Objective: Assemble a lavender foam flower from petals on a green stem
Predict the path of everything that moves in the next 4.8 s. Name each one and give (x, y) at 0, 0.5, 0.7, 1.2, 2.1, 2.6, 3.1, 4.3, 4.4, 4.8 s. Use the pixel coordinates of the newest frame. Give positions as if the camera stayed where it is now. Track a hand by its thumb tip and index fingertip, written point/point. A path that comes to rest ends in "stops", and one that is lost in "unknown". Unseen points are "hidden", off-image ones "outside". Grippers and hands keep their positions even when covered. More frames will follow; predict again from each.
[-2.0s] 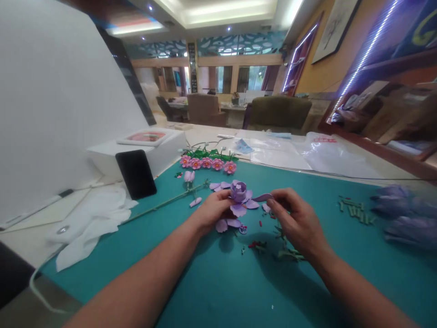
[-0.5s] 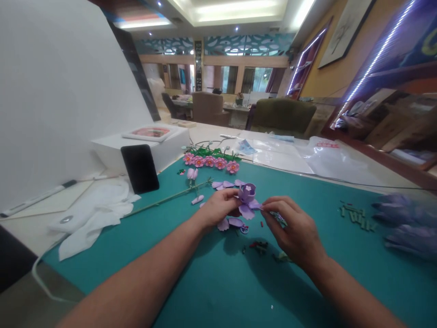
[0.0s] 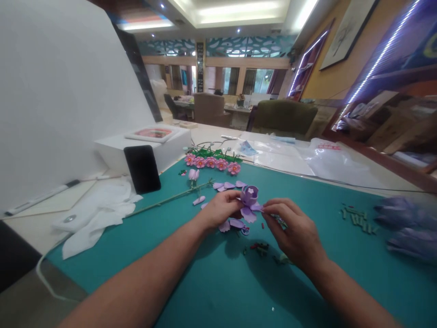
lavender foam flower head: (249, 200) (251, 202) (251, 202) (253, 205) (243, 193) (243, 193) (243, 193) (248, 196) stops
lavender foam petal: hidden hidden hidden hidden (269, 210) (270, 209) (271, 209) (277, 203) stops
left hand: (252, 204)/(251, 203) (254, 207)/(253, 202) (256, 207)/(253, 202) (257, 208)/(255, 206) (244, 201)/(244, 197) (244, 200)/(244, 196) (244, 202)/(245, 198) (250, 206)/(250, 199) (249, 206)/(250, 201) (249, 211)/(253, 202)
right hand: (267, 213)/(262, 216) (267, 214)/(262, 218) (267, 214)/(261, 218) (266, 212)/(259, 215) (271, 205)/(265, 203) (263, 219)/(251, 214) (271, 210)/(274, 209) (272, 204)/(275, 203) (274, 203)/(276, 202) (272, 203)/(269, 205)

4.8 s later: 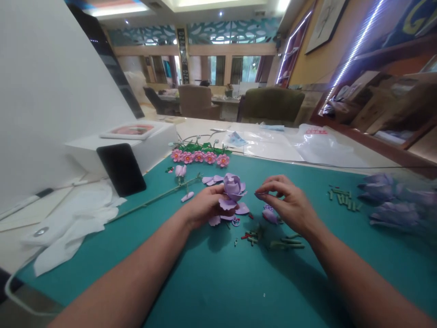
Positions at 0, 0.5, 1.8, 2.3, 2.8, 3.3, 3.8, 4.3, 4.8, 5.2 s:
lavender foam flower head: (231, 190) (229, 189) (224, 191) (227, 192) (228, 193) (231, 193) (237, 185) (238, 186) (230, 177) (228, 176)
lavender foam petal: (262, 193) (260, 195) (247, 193) (247, 194) (245, 197) (245, 206) (242, 200) (240, 203) hidden hidden
left hand: (235, 204)/(240, 194) (237, 202)/(238, 195) (233, 198)/(237, 188) (239, 196)/(237, 189) (240, 197)/(239, 193) (232, 204)/(236, 200) (238, 197)/(235, 193) (239, 196)/(236, 187) (230, 190)/(230, 182) (228, 189)/(229, 182)
right hand: (258, 193)/(257, 195) (263, 200)/(259, 199) (255, 194)/(254, 199) (253, 195)/(253, 201) (250, 197)/(252, 204) (247, 200)/(250, 199) (247, 199)/(250, 203) (242, 202)/(245, 205) (269, 193)/(265, 191) (270, 210)/(266, 205)

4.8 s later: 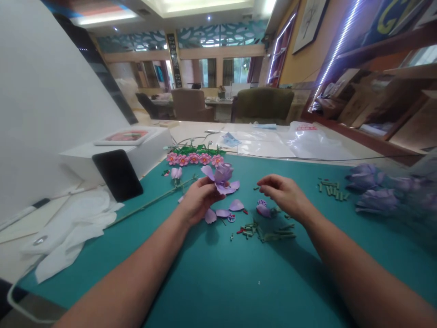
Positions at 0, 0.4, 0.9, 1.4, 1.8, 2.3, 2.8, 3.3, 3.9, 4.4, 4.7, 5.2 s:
lavender foam flower head: (223, 176) (220, 175) (210, 168) (212, 169) (220, 177) (224, 181) (224, 182) (226, 182) (228, 184) (229, 182) stops
lavender foam petal: (236, 206) (236, 206) (236, 206) (235, 203) (241, 189) (237, 191) (234, 194) (231, 196) (230, 196) (228, 195) (230, 192) (230, 191)
left hand: (223, 188)/(223, 181) (221, 187)/(222, 180) (211, 181)/(213, 175) (212, 182)/(215, 177) (218, 191)/(221, 182) (221, 194)/(222, 185) (221, 194)/(223, 186) (222, 195)/(223, 186) (223, 194)/(224, 186) (226, 196)/(228, 184) (230, 195)/(231, 183) (232, 192)/(222, 181)
right hand: (260, 188)/(257, 187) (263, 205)/(260, 200) (248, 203)/(239, 200) (240, 203)/(239, 206) (243, 191)/(240, 194) (242, 191)/(242, 196) (241, 195)/(240, 199) (239, 197)/(239, 201) (240, 198)/(237, 203) (240, 194)/(236, 196) (240, 194)/(238, 196) (238, 196)/(235, 194)

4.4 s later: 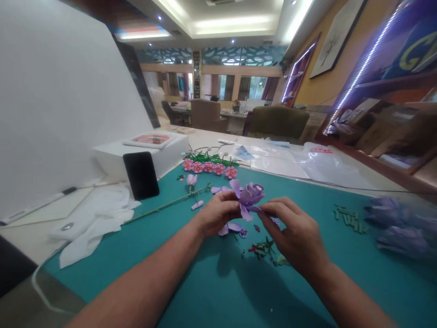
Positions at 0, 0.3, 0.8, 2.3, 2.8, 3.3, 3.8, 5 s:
lavender foam flower head: (249, 196) (251, 195) (252, 194) (213, 165) (204, 160) (198, 157) (195, 155) (217, 175)
bunch of loose lavender petals: (197, 205) (197, 205) (197, 205) (197, 205) (197, 205) (208, 228) (210, 227) hidden
left hand: (246, 209)/(248, 198) (251, 209)/(250, 196) (253, 206)/(241, 193) (213, 174)/(208, 172) (204, 170)/(199, 169) (199, 169)/(194, 167) (196, 166)/(192, 163) (213, 179)/(214, 171)
right hand: (263, 210)/(258, 211) (262, 209)/(259, 211) (259, 211)/(256, 209) (212, 199)/(216, 190) (230, 217)/(230, 207) (179, 225)/(186, 208) (183, 216)/(187, 209) unknown

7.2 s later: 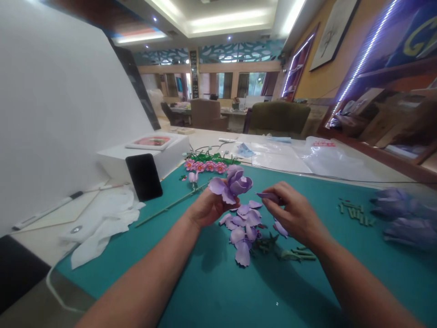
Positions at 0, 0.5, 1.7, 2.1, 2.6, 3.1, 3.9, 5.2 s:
lavender foam flower head: (233, 184) (236, 183) (242, 185) (242, 185) (242, 185) (242, 186) (243, 188) (238, 182)
lavender foam petal: (268, 196) (261, 197) (252, 201) (251, 201) (252, 202) (252, 202) (252, 202) hidden
left hand: (231, 191)/(231, 187) (234, 192)/(231, 187) (240, 195)/(232, 191) (241, 196)/(234, 191) (243, 196)/(234, 191) (244, 197)/(235, 191) (245, 199)/(235, 192) (240, 196)/(233, 189)
right hand: (265, 199)/(261, 201) (262, 201)/(257, 199) (255, 204)/(255, 210) (255, 204)/(255, 210) (255, 204)/(255, 211) (256, 203)/(256, 211) (256, 203)/(256, 212) (259, 199)/(255, 202)

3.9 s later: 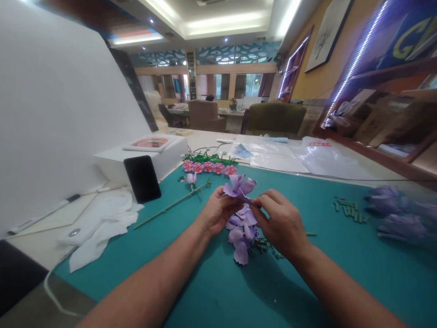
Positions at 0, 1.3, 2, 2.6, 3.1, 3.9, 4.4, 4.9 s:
lavender foam flower head: (240, 188) (236, 182) (229, 179) (234, 183) (233, 182) (236, 185) (238, 186) (239, 187)
lavender foam petal: (252, 204) (252, 204) (253, 204) (259, 198) (260, 195) (252, 198) (249, 199) (250, 201)
left hand: (243, 199)/(232, 192) (238, 196)/(231, 190) (229, 190)/(226, 184) (235, 192)/(233, 187) (232, 191)/(233, 188) (236, 195)/(230, 189) (236, 198)/(233, 188) (238, 199)/(234, 188)
right hand: (253, 203)/(253, 211) (256, 198)/(252, 201) (261, 206)/(252, 203) (262, 201)/(259, 203) (261, 195)/(259, 197) (257, 199)/(257, 204) (257, 201)/(255, 207) (256, 202)/(254, 208)

